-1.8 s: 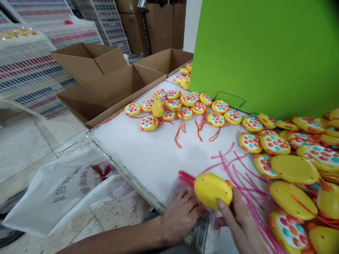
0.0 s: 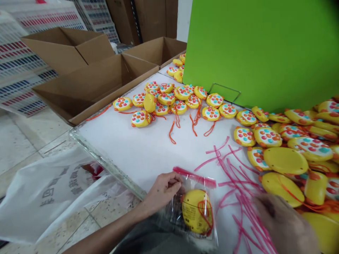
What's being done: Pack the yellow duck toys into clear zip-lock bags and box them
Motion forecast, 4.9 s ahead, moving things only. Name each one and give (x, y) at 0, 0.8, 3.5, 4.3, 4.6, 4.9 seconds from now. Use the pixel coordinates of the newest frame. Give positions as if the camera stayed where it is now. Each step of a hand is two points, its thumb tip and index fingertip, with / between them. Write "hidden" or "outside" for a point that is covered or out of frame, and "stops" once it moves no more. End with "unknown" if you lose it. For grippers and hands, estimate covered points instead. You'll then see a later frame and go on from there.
yellow duck toy: hidden hidden (189, 143) (214, 177) (225, 185) (256, 185)
left hand: (182, 185)/(185, 186) (177, 187)/(175, 189) (179, 90)/(174, 87) (196, 201)/(200, 193) (196, 193)/(200, 188) (195, 192)/(200, 189)
right hand: (254, 200)/(253, 199) (219, 200)/(216, 210) (195, 153)/(186, 138) (214, 185)/(219, 172) (232, 188)/(231, 184) (262, 190)/(257, 182)

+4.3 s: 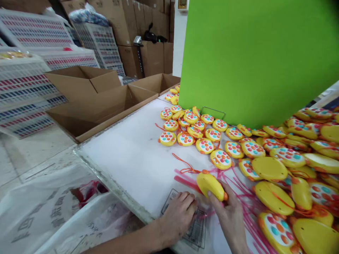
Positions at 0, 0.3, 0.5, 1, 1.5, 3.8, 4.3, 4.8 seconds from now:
yellow duck toy: (210, 186) (221, 194) (247, 191) (216, 191) (207, 203) hidden (208, 198) (212, 211)
left hand: (196, 216)/(199, 207) (195, 206)/(198, 200) (194, 205)/(198, 202) (195, 202)/(196, 199) (197, 194)/(197, 193) unknown
right hand: (210, 193)/(214, 182) (227, 195)/(227, 194) (251, 194)/(248, 189) (225, 194)/(221, 187) (216, 207)/(214, 198) unknown

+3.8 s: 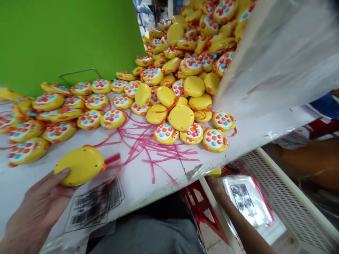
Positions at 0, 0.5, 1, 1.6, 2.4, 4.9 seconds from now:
yellow duck toy: hidden (82, 179) (83, 188) (71, 197) (68, 200) (54, 179)
small screwdriver: hidden hidden (150, 181) (75, 194) (76, 194) hidden

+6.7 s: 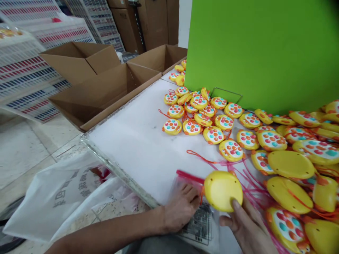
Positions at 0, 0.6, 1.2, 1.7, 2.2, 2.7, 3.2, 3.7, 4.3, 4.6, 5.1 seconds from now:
yellow duck toy: (222, 190) (204, 208) (195, 228) (202, 221) (201, 220) (201, 221) hidden hidden hidden hidden hidden
clear plastic bag: (196, 215) (191, 215) (192, 226) (199, 217) (200, 217) (198, 220) hidden hidden hidden hidden hidden
yellow duck toy: (231, 150) (231, 150) (231, 150) (231, 150) (231, 150) (231, 150) (227, 148) (229, 158) (202, 167) (211, 159) (213, 182)
left hand: (201, 206)/(201, 205) (189, 186)/(191, 192) (192, 194)/(199, 202) (189, 188)/(193, 191) (192, 188)/(192, 190) (187, 188)/(186, 194) unknown
right hand: (231, 203)/(226, 191) (214, 212)/(207, 194) (199, 191)/(194, 187) unknown

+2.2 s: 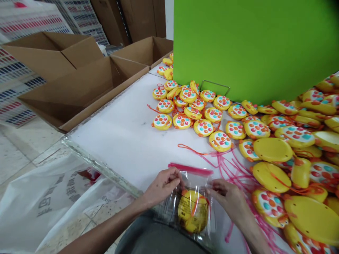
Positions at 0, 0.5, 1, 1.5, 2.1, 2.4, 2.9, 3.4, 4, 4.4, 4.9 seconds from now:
yellow duck toy: (220, 141) (220, 141) (217, 140) (218, 149) (191, 159) (200, 151) (203, 174) (202, 176) (210, 204) (199, 187) (189, 214)
clear plastic bag: hidden hidden (185, 198) (185, 198) (185, 198) (185, 198) (186, 203) (186, 208) (184, 210) (185, 214) (184, 211)
left hand: (183, 181)/(183, 183) (178, 182)/(177, 188) unknown
right hand: (209, 189)/(209, 186) (218, 196)/(213, 203) (215, 147)/(216, 132) (223, 144)/(219, 142) (194, 165)/(190, 150) (201, 160)/(203, 146) (211, 177)/(208, 171) (211, 180)/(209, 175) (220, 205)/(212, 192) (206, 196)/(206, 179) (200, 200)/(196, 198)

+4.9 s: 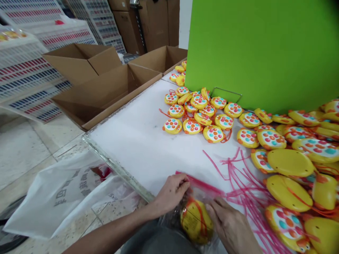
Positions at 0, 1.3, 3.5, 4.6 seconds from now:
yellow duck toy: (197, 221) (199, 211) hidden hidden
clear plastic bag: (193, 216) (198, 210) hidden hidden
yellow duck toy: (213, 134) (213, 134) (213, 134) (215, 168)
right hand: (209, 207)/(204, 205) (233, 196)/(232, 192) (243, 183)/(236, 175) (222, 176)/(220, 159)

